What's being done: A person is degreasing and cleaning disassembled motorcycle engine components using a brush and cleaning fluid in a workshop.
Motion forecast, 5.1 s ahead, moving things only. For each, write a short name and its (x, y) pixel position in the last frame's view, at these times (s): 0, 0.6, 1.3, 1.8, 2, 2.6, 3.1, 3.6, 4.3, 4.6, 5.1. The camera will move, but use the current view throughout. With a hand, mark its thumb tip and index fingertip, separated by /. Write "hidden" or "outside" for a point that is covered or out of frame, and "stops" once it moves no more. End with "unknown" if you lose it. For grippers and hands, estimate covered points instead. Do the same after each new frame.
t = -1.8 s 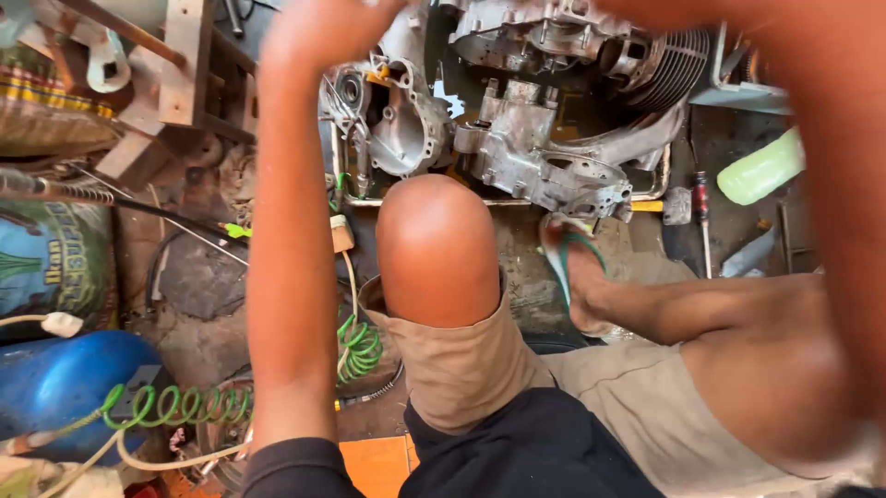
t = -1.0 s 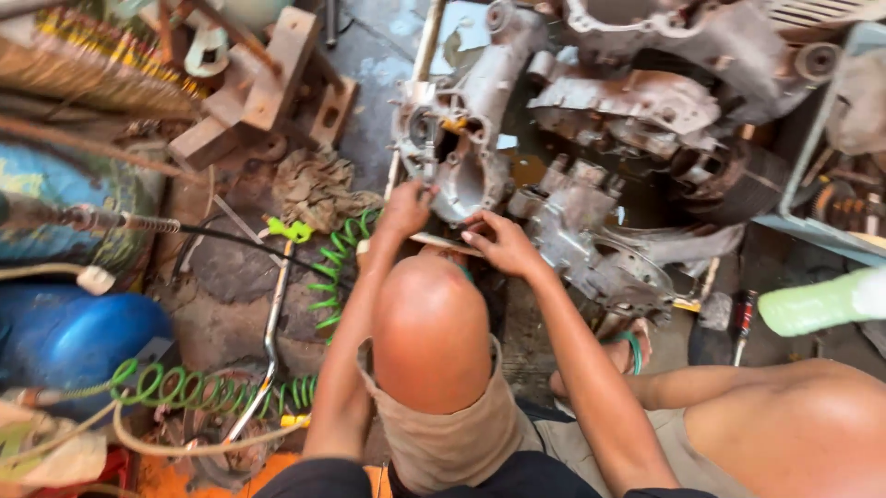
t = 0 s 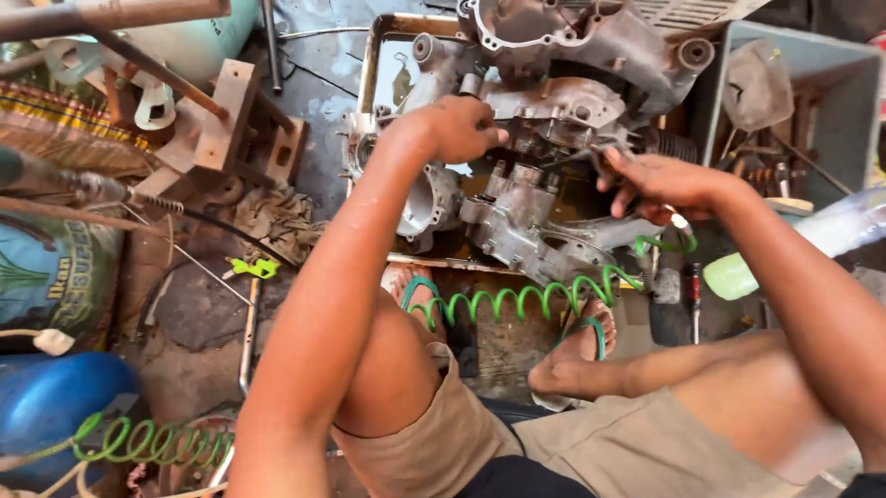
metal air blow gun with green coiled hose: (604, 159) (557, 152) (549, 152) (540, 137) (546, 143) (543, 145) (540, 147) (539, 141) (535, 177) stops
left hand: (508, 134)/(491, 131) (480, 143)/(464, 142) (480, 139)/(464, 127) (482, 155)/(470, 151) (481, 154)/(469, 147) (481, 153)/(470, 147) (473, 150)/(461, 140) (456, 149)/(440, 136) (460, 154)/(441, 143) (458, 152)/(440, 139) (460, 150)/(439, 134)
right hand: (608, 150)/(602, 193) (544, 142)/(554, 185) (532, 147)/(549, 187) (527, 129)/(542, 172) (536, 131)/(546, 180) (536, 129)/(545, 178) (530, 129)/(543, 180) (527, 132)/(540, 173) (522, 166)/(533, 209) stops

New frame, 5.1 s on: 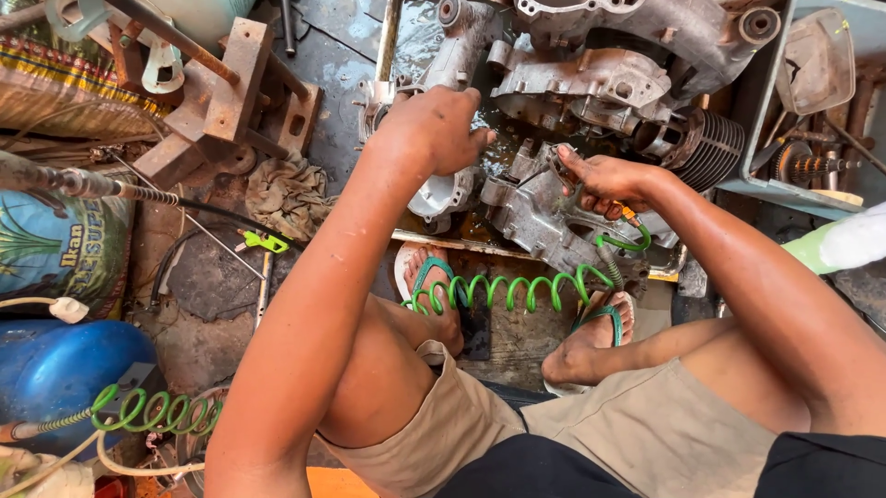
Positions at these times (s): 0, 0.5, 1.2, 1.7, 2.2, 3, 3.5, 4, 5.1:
metal air blow gun with green coiled hose: (569, 159) (567, 158) (568, 156) (567, 155) (567, 157) (567, 155) (599, 168) (635, 187) (674, 190)
left hand: (492, 132)/(469, 112) (495, 129)/(472, 111) (482, 122)/(461, 94) (478, 123)/(457, 98) (477, 126)/(455, 103) (485, 128)/(463, 108) (527, 141)/(506, 122) (558, 170)/(535, 156) (532, 182)/(515, 167)
right hand: (555, 146)/(569, 196) (554, 148)/(569, 197) (555, 138)/(565, 190) (558, 136)/(570, 183) (563, 140)/(570, 190) (558, 136)/(571, 190) (593, 150)/(603, 172) (622, 177)/(647, 226) (664, 189)/(667, 215)

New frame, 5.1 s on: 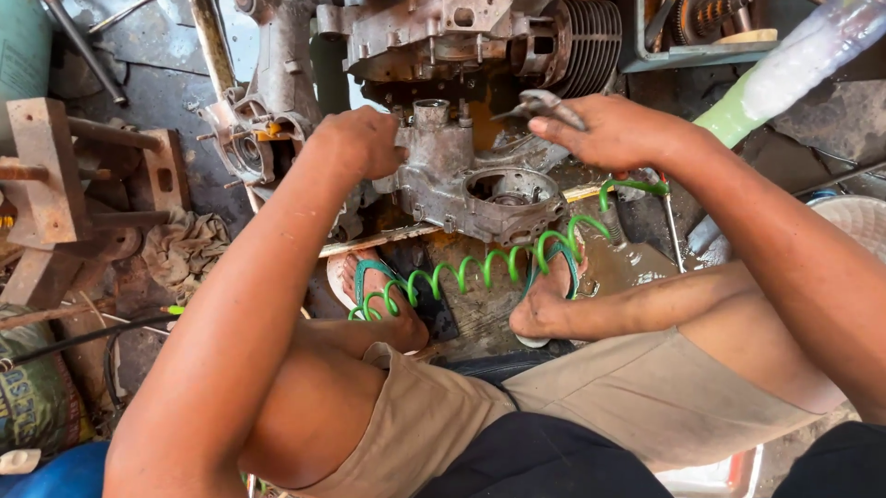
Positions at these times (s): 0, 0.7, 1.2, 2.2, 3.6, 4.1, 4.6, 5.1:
metal air blow gun with green coiled hose: (551, 108) (563, 103) (550, 112) (541, 212) (461, 182) (420, 188) (436, 181) (441, 177)
grey crankcase half with long arm and round bearings: (464, 183) (468, 183) (466, 198) (489, 153) (471, 157) (460, 167) stops
left hand: (406, 153)/(386, 141) (392, 172)/(368, 153) (401, 105)/(391, 117) (450, 39)/(460, 78) (383, 135)/(386, 102) (388, 128)/(385, 92) stops
right hand: (538, 112)/(557, 135) (561, 120)/(560, 146) (531, 126)/(535, 150) (517, 209)/(519, 217) (450, 180)/(438, 190) (414, 192)/(412, 203) (424, 179)/(422, 197) (432, 173)/(424, 186)

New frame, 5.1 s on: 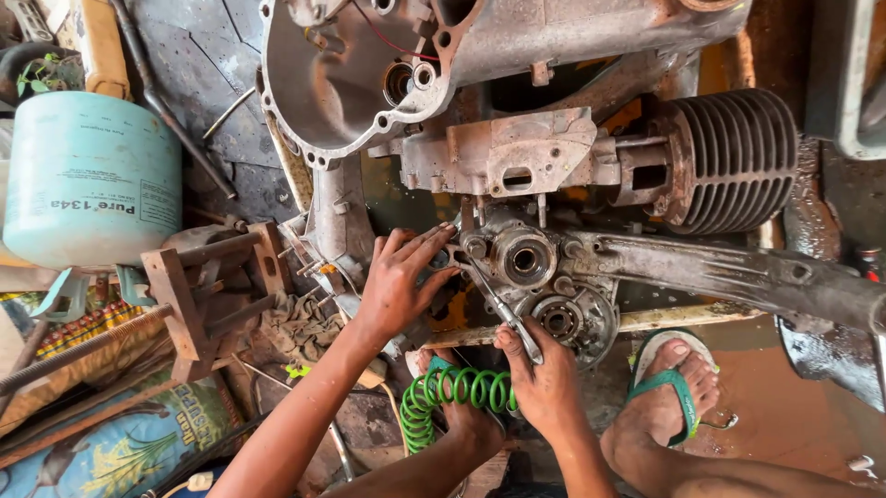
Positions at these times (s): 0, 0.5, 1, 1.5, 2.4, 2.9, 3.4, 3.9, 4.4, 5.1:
metal air blow gun with green coiled hose: (518, 329) (502, 314) (511, 312) (471, 305) (496, 283) (459, 261) (482, 261) (493, 274) (488, 288) (635, 489)
grey crankcase half with long arm and round bearings: (551, 277) (547, 279) (550, 279) (546, 278) (545, 281) (554, 273) (538, 288) (551, 276) (546, 277) (542, 317)
left hand: (456, 272)/(450, 227) (455, 273)/(448, 234) (454, 270)/(447, 229) (455, 267)/(452, 229) (459, 253)/(468, 209) (470, 246)/(470, 197) (439, 269)/(459, 214) (471, 257)/(480, 199) (466, 255)/(476, 197) (480, 313)/(476, 280)
right hand: (503, 337)/(498, 331) (484, 312)/(487, 321) (492, 312)/(488, 338) (450, 308)/(483, 325) (462, 285)/(492, 313) (441, 269)/(493, 305) (463, 272)/(514, 306) (467, 276)/(508, 312) (468, 307)/(519, 304) (603, 469)/(584, 466)

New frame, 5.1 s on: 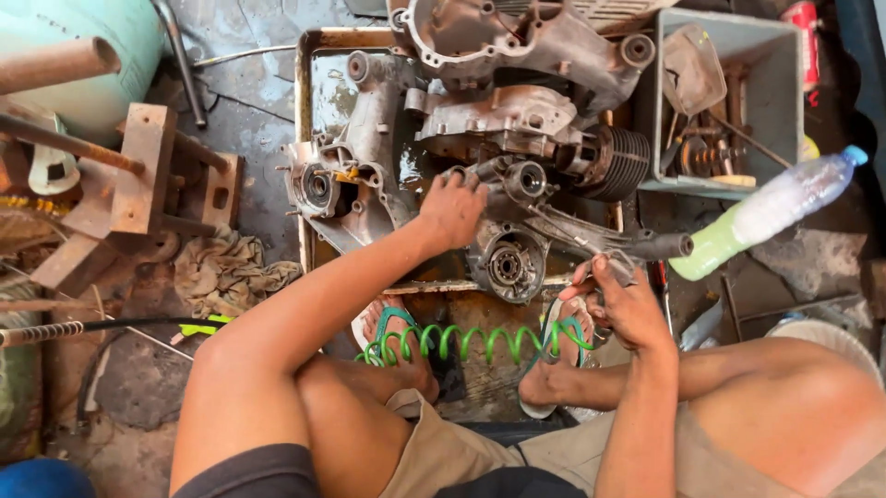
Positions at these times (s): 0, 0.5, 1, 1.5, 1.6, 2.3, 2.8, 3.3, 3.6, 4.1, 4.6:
metal air blow gun with green coiled hose: (613, 266) (611, 290) (580, 276) (570, 251) (571, 250) (561, 252) (579, 218) (550, 179) stops
grey crankcase half with long arm and round bearings: (523, 224) (561, 228) (561, 228) (554, 220) (556, 219) (549, 218) (555, 219) (537, 216) stops
left hand: (477, 222)/(477, 199) (524, 226)/(525, 224) (496, 216)/(494, 211) (495, 211)/(519, 179) (494, 213)/(518, 180) (493, 219)/(514, 181) (491, 226)/(524, 181) (491, 223)/(512, 180) (492, 224)/(512, 184) (494, 222)/(517, 182) (494, 218)/(520, 177)
right hand: (598, 252)/(573, 278) (587, 285)/(578, 311) (563, 266)/(552, 295) (559, 243)/(546, 270) (558, 242)/(546, 271) (551, 246)/(538, 271) (571, 209)/(546, 231) (538, 171)/(526, 195) stops

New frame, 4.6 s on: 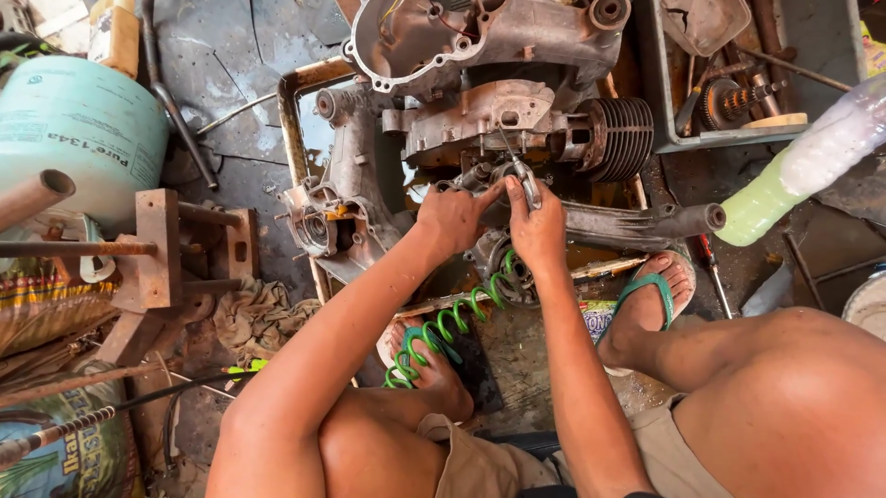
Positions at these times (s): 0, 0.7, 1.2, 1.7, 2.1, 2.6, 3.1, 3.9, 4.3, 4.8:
metal air blow gun with green coiled hose: (526, 181) (527, 179) (528, 179) (519, 182) (520, 180) (523, 179) (563, 163) (561, 161) (561, 175) (558, 166)
grey crankcase half with long arm and round bearings: (512, 225) (514, 229) (515, 229) (511, 231) (511, 230) (513, 232) (526, 228) stops
right hand: (505, 180)/(504, 199) (508, 177)/(509, 203) (505, 175)/(505, 205) (497, 179)/(504, 204) (501, 176)/(505, 196) (502, 175)/(506, 202) (549, 151)/(539, 181) (544, 150)/(540, 184) (543, 166)/(537, 194) (540, 157)/(538, 183)

